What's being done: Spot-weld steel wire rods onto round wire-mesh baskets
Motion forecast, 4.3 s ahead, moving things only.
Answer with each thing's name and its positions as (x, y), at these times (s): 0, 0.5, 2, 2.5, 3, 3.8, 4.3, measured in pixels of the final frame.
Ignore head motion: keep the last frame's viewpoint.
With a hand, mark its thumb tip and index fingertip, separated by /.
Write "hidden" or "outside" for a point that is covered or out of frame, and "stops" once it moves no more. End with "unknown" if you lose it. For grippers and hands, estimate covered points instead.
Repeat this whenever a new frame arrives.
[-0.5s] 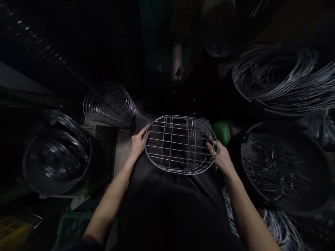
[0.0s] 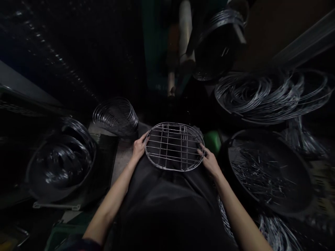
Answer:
oval wire-mesh basket: (174, 146) (175, 147) hidden (177, 136) (177, 138) (180, 117) (180, 106)
short steel wire rod: hidden hidden hidden hidden (251, 156) (173, 123) (175, 110)
right hand: (198, 152)/(198, 146) (203, 145)/(201, 140) (235, 149)/(239, 152) (249, 156)/(252, 156) (240, 152)/(239, 155) (178, 128)/(172, 125) (179, 117)/(172, 114)

